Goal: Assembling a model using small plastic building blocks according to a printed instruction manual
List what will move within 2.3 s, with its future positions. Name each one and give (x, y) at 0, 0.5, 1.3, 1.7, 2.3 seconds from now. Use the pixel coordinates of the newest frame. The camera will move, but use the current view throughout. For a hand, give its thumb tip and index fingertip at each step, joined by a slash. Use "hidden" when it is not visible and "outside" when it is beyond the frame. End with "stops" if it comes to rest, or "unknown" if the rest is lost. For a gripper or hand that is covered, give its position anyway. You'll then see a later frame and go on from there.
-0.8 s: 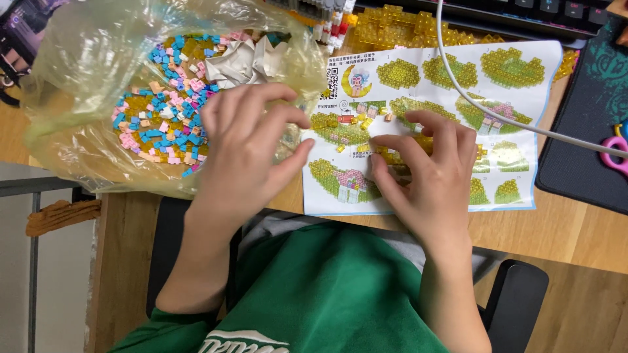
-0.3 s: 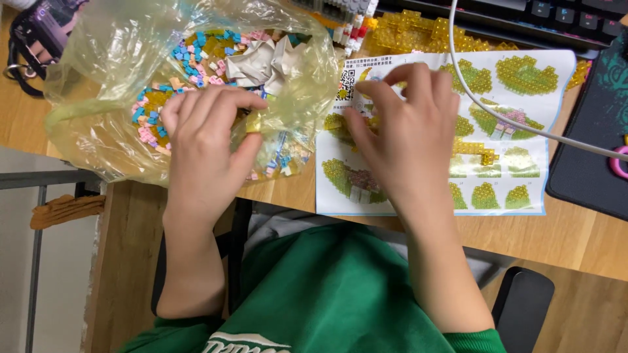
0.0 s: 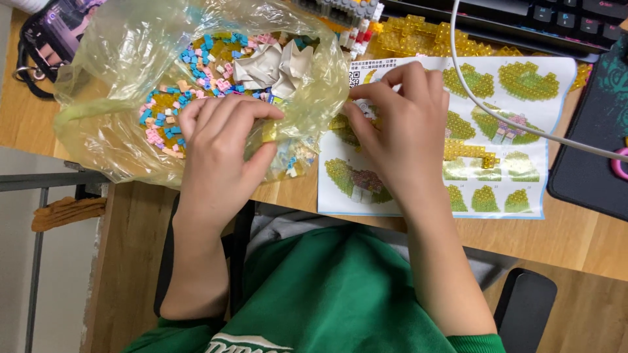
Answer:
translucent yellow plastic bag of small blocks: (204, 90) (220, 96) (194, 101) (214, 89) (219, 90)
left hand: (265, 140)/(278, 123) (322, 153)/(333, 141) (300, 202)/(297, 154) (146, 129)/(140, 119) (166, 116)/(161, 122)
right hand: (348, 103)/(354, 96) (434, 169)/(420, 147) (392, 106)/(395, 96) (192, 134)/(181, 124) (200, 108)/(198, 103)

